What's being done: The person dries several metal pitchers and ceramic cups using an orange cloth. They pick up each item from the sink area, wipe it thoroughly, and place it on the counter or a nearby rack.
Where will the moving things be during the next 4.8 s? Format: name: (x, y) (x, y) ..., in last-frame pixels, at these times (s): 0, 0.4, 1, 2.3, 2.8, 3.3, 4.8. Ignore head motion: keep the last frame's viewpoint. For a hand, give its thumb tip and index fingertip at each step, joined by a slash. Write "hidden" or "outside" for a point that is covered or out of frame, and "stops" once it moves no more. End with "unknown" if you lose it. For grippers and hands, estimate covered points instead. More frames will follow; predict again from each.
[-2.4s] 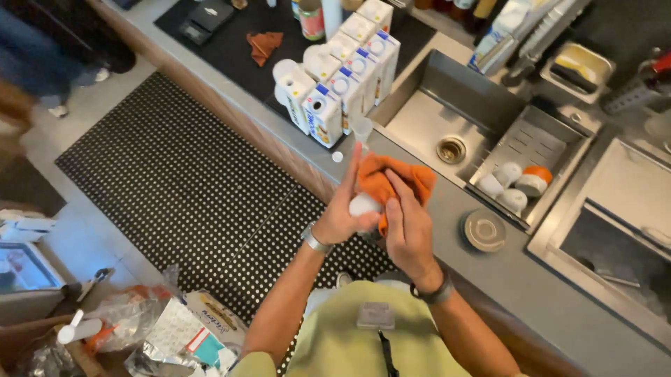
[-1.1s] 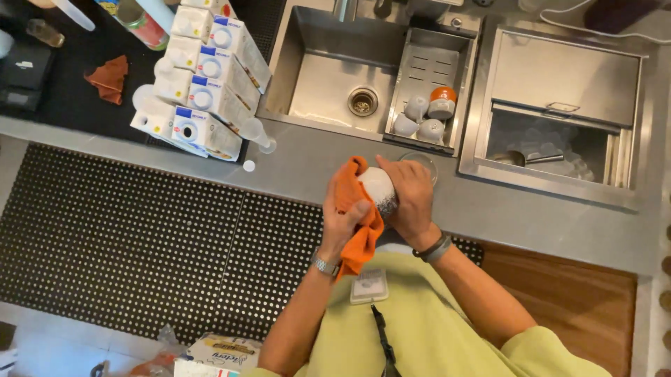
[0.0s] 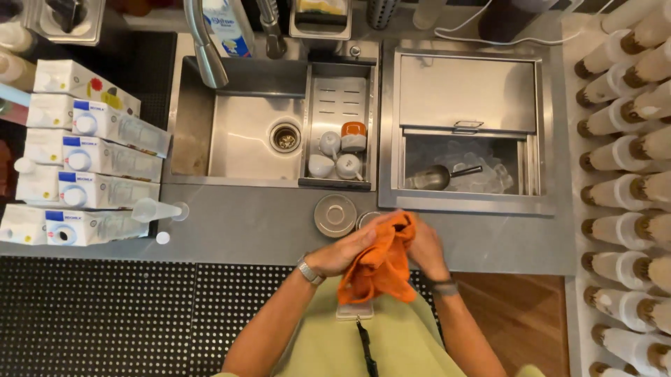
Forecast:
orange cloth: (382, 262) (432, 275) (445, 168) (339, 186) (304, 146) (301, 218) (284, 248)
orange and white ceramic cup: (353, 136) (358, 132) (345, 110) (294, 141) (286, 178) (279, 213) hidden
left hand: (382, 235)/(402, 221) (369, 133)/(349, 118) (352, 119)/(341, 80) (289, 145)/(299, 108) (297, 197)/(265, 100) (275, 181)/(276, 176) (278, 228)/(268, 251)
right hand: (393, 222)/(397, 220) (469, 261)/(455, 246) (449, 185)/(454, 168) (328, 200)/(322, 189) (315, 172)/(327, 145) (313, 226)/(288, 180) (309, 239)/(314, 238)

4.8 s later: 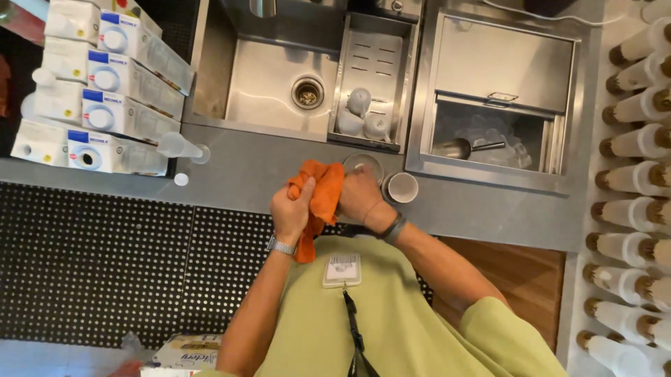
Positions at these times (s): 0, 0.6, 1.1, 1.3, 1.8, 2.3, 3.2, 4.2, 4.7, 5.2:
orange cloth: (317, 199) (299, 211) (433, 181) (477, 217) (527, 195) (429, 87) (396, 140) (343, 111) (308, 187) (267, 202)
white ceramic cup: (349, 123) (349, 123) (349, 123) (352, 121) (364, 102) (381, 76) (383, 75) (323, 123) (389, 139) (351, 156)
left hand: (312, 179)/(300, 201) (290, 190)/(290, 187) (378, 152)/(382, 133) (359, 128)/(347, 109) (356, 125)/(361, 89) (394, 68)/(387, 59) (391, 59)/(397, 48) (321, 86)/(343, 103) (226, 142)/(257, 146) (267, 154)/(249, 102)
right hand: (338, 195)/(343, 194) (375, 169)/(380, 169) (462, 193)/(421, 185) (505, 215)/(495, 232) (551, 189)/(555, 206) (436, 92)/(451, 75) (396, 109)/(381, 82) (369, 128)/(333, 89) (362, 148)/(345, 107) (330, 163)/(320, 93)

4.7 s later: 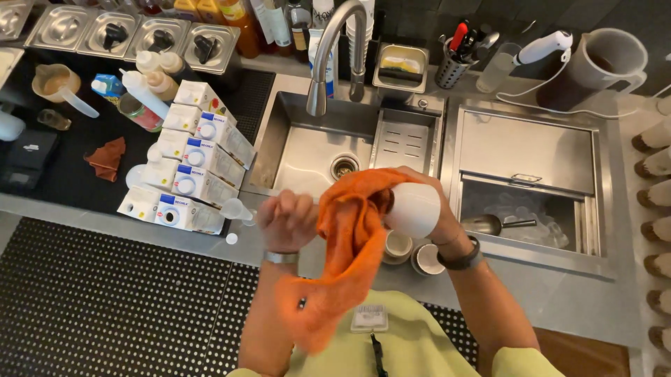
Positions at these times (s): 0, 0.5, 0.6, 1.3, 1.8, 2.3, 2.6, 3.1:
orange cloth: (344, 246) (309, 256) (312, 256) (340, 260) (323, 290) (313, 294) (335, 278) (519, 281)
white ceramic cup: (412, 209) (380, 223) (377, 222) hidden hidden (354, 235) (350, 231) (350, 231)
left hand: (281, 207)/(304, 211) (314, 217)/(304, 178) (308, 204)/(321, 180) (346, 221)/(345, 220) (311, 242)/(316, 253) (306, 265)/(309, 268) (320, 246)/(326, 250) (418, 202)/(425, 190)
right hand: (389, 216)/(376, 184) (362, 227)/(357, 173) (360, 222)/(356, 172) (356, 221)/(345, 200) (321, 248)/(327, 249) (359, 225)/(367, 226) (352, 229)/(363, 218) (518, 272)/(506, 259)

